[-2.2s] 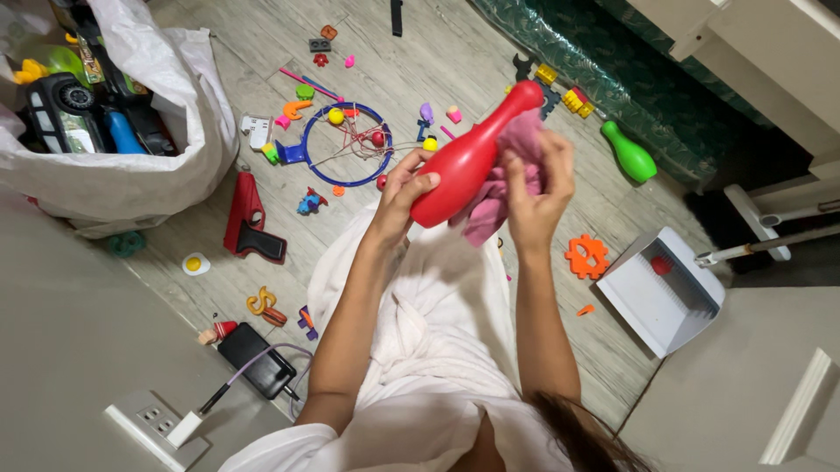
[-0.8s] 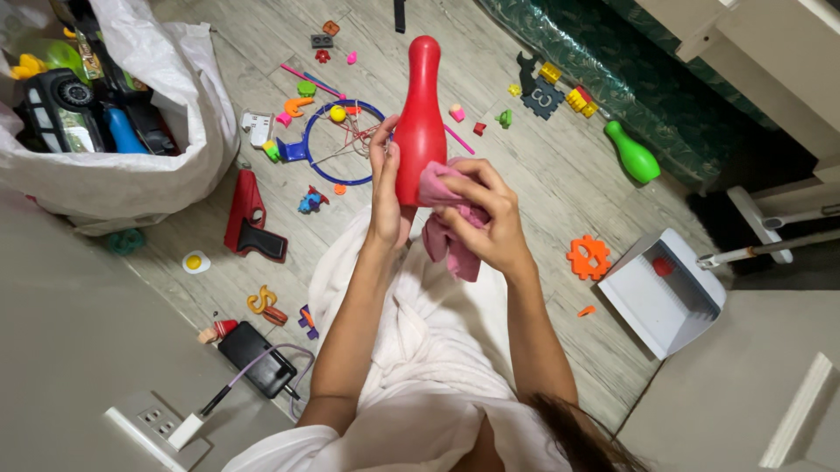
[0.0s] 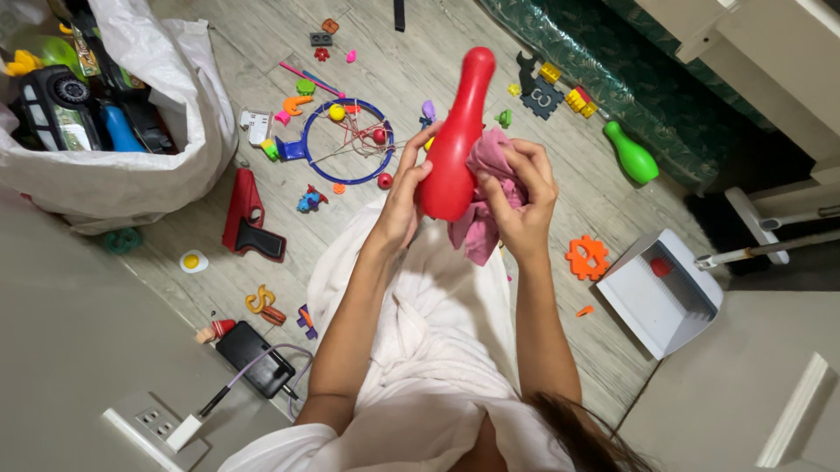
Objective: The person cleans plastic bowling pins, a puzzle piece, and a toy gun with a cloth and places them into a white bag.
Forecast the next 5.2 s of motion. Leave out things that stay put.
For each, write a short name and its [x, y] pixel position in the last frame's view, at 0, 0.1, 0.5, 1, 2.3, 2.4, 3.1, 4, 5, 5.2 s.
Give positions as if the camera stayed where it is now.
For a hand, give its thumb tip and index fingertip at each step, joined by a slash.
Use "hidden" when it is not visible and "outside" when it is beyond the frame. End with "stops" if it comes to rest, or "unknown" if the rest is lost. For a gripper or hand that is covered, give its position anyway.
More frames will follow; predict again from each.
red plastic bowling pin: [458, 138] [461, 147] [473, 172] [475, 180] [409, 140] [415, 139] [474, 179] [450, 142] [449, 129] [474, 154]
pink cloth: [488, 194] [483, 197] [514, 181] [513, 182] [444, 228] [444, 229] [525, 180] [473, 208] [468, 204] [494, 193]
left hand: [430, 162]/[435, 125] [440, 170]/[442, 133] [458, 208]/[458, 156] [459, 194]/[472, 147] [394, 150]/[405, 139] [391, 146]/[414, 138] [452, 206]/[469, 160] [415, 152]/[431, 142] [427, 166]/[425, 145] [438, 183]/[446, 155]
right hand: [485, 176]/[493, 151] [480, 181]/[487, 157] [517, 164]/[530, 141] [514, 163]/[527, 142] [433, 223]/[433, 189] [436, 221]/[437, 191] [528, 164]/[545, 142] [471, 193]/[474, 165] [475, 196]/[477, 168] [500, 178]/[511, 155]

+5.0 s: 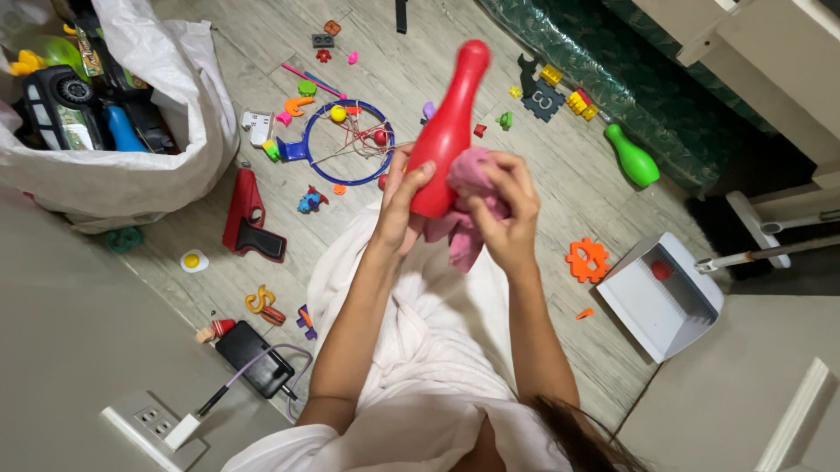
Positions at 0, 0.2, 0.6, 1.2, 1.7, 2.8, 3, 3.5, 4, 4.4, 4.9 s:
red plastic bowling pin: [448, 131] [472, 155] [487, 176] [447, 137] [432, 136] [475, 171] [457, 158] [408, 138] [457, 169] [480, 194] [453, 171]
pink cloth: [467, 206] [493, 194] [543, 170] [476, 199] [452, 223] [511, 187] [487, 198] [443, 228] [490, 197] [530, 182] [489, 202]
left hand: [426, 167]/[424, 147] [437, 185]/[445, 157] [445, 195]/[466, 169] [432, 164]/[427, 145] [407, 153]/[407, 138] [463, 204]/[455, 167] [445, 182]/[440, 162] [378, 147]/[391, 124] [436, 191]/[446, 155] [456, 196]/[479, 166] [448, 185]/[447, 153]
right hand: [474, 197]/[476, 169] [499, 179]/[509, 156] [549, 154]/[570, 138] [472, 186]/[484, 163] [446, 213]/[451, 189] [509, 169]/[522, 149] [483, 182]/[492, 159] [435, 221]/[439, 193] [492, 177]/[502, 157] [527, 161]/[544, 147] [482, 183]/[495, 161]

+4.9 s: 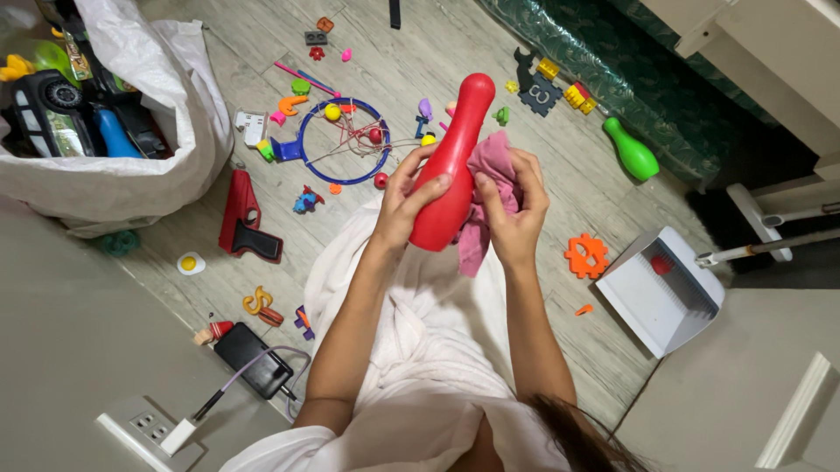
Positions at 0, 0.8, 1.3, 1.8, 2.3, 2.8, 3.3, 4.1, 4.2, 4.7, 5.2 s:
red plastic bowling pin: [451, 165] [469, 182] [459, 177] [467, 175] [405, 135] [309, 114] [205, 123] [47, 68] [49, 71] [144, 122] [137, 121]
pink cloth: [488, 197] [527, 186] [500, 194] [509, 187] [451, 213] [435, 233] [387, 263] [384, 258] [386, 257] [388, 251] [386, 245]
left hand: [446, 179]/[445, 147] [453, 226]/[458, 168] [446, 218]/[452, 159] [468, 215]/[457, 155] [416, 160]/[393, 122] [310, 132]/[286, 106] [175, 142]/[167, 121] [35, 45]/outside [38, 52]/outside [114, 91]/[38, 99] [176, 135]/[105, 132]
right hand: [481, 177]/[493, 155] [539, 158]/[554, 141] [506, 167]/[516, 145] [529, 153]/[529, 141] [462, 178]/[459, 159] [441, 199]/[441, 180] [383, 225]/[381, 215] [379, 220]/[374, 211] [382, 218]/[377, 210] [384, 212]/[379, 205] [382, 208]/[377, 199]

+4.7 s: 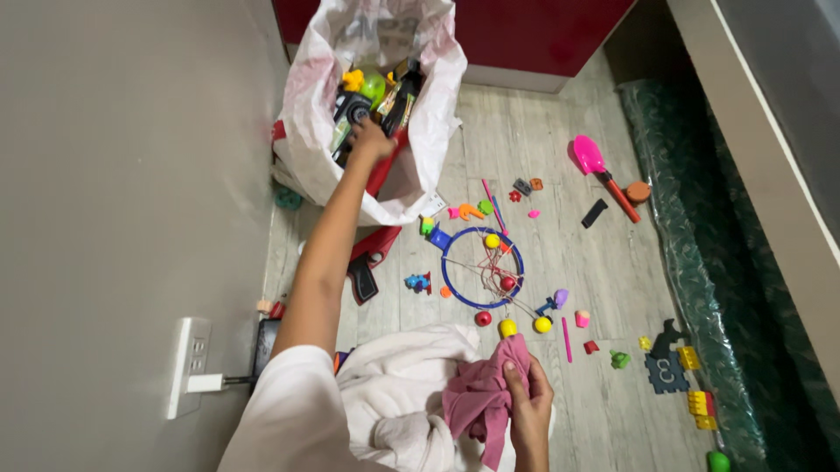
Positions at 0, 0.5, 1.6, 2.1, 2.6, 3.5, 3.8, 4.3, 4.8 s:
red plastic bowling pin: [387, 160] [383, 155] [407, 242] stops
pink cloth: [486, 396] [489, 390] [521, 384] [543, 443] [498, 463] [508, 462] [591, 468] [713, 466] [740, 468]
dark gray square puzzle piece: [667, 371] [667, 371] [667, 371] [667, 371] [667, 371] [666, 401] [648, 372] [663, 348] [699, 393]
left hand: [400, 140]/[359, 114] [402, 185]/[367, 152] [508, 217]/[511, 186] [629, 346]/[645, 316] [666, 406]/[692, 391] [637, 402]/[653, 395] [634, 394]/[639, 392] [656, 338]/[655, 336] [676, 380]/[680, 377]
right hand: [509, 365]/[507, 353] [511, 360]/[510, 348] [556, 364]/[561, 350] [567, 418]/[571, 405] [525, 444]/[521, 432] [551, 456]/[541, 445] outside/[626, 469] outside [781, 460]/[834, 457]

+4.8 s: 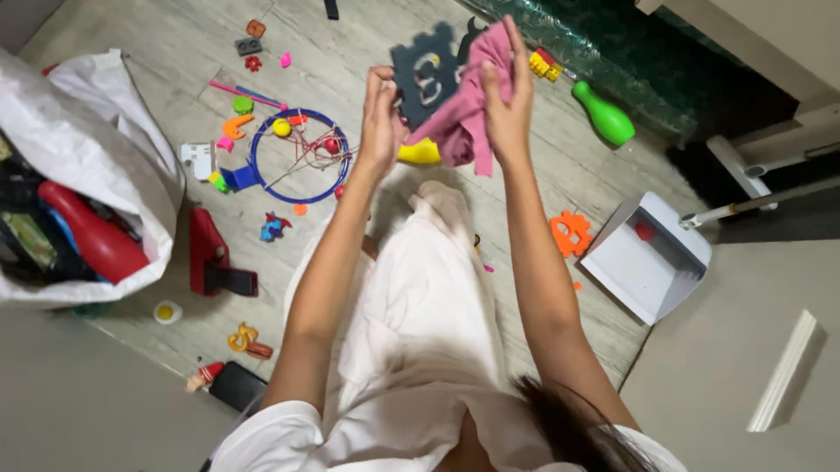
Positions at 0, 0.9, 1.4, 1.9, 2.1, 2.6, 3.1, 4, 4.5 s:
pink cloth: [472, 102] [424, 122] [399, 160] [417, 167] [433, 151] [411, 165] [417, 155] [418, 159] [429, 175]
dark gray square puzzle piece: [427, 76] [403, 90] [387, 73] [382, 100] [403, 108] [413, 96] [395, 128] [402, 125] [408, 116]
left hand: [392, 85]/[398, 79] [391, 99]/[400, 80] [344, 92]/[359, 58] [340, 117]/[359, 78] [362, 124]/[384, 86] [380, 128]/[413, 116] [369, 132]/[397, 112] [385, 139]/[410, 122] [377, 142]/[404, 119]
right hand: [482, 67]/[506, 24] [420, 88]/[425, 69] [389, 139]/[388, 112] [414, 135]/[419, 113] [434, 118]/[445, 93] [403, 138]/[413, 108] [409, 126]/[421, 95] [413, 128]/[426, 95] [428, 144]/[443, 119]

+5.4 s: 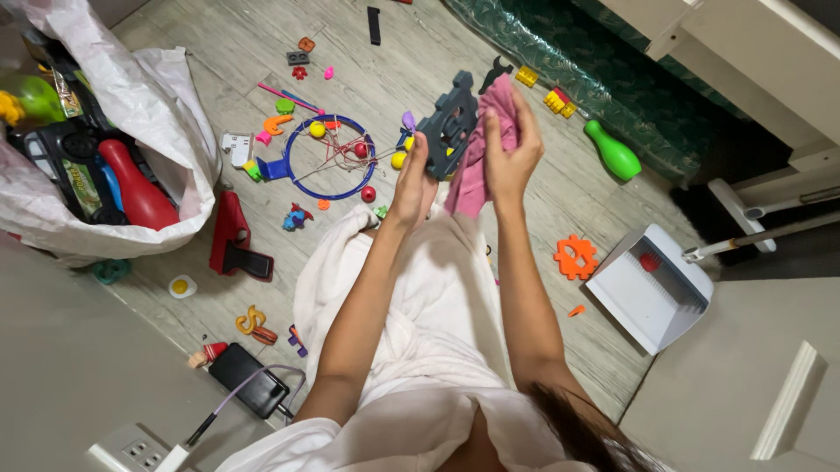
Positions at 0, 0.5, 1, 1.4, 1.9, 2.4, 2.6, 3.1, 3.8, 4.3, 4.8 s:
pink cloth: [486, 144] [452, 166] [508, 138] [487, 169] [472, 167] [465, 170] [467, 168] [477, 175] [439, 187] [435, 207] [461, 206]
dark gray square puzzle piece: [449, 126] [445, 111] [467, 131] [460, 132] [436, 136] [435, 143] [441, 144] [444, 150] [436, 133] [408, 128] [412, 134]
left hand: [417, 136]/[448, 118] [432, 135]/[441, 115] [487, 174]/[476, 123] [417, 130]/[400, 100] [410, 133]/[411, 110] [432, 144]/[428, 114] [427, 142]/[430, 120] [432, 148]/[434, 126] [400, 141]/[410, 115] [367, 133]/[383, 103] [371, 132]/[389, 101]
right hand: [490, 112]/[512, 90] [453, 134]/[472, 108] [503, 106]/[522, 86] [498, 120]/[508, 100] [466, 131]/[486, 112] [462, 127]/[472, 115] [465, 126]/[475, 111] [472, 129]/[479, 116] [422, 158]/[431, 133] [411, 176]/[411, 156] [437, 169]/[441, 152]

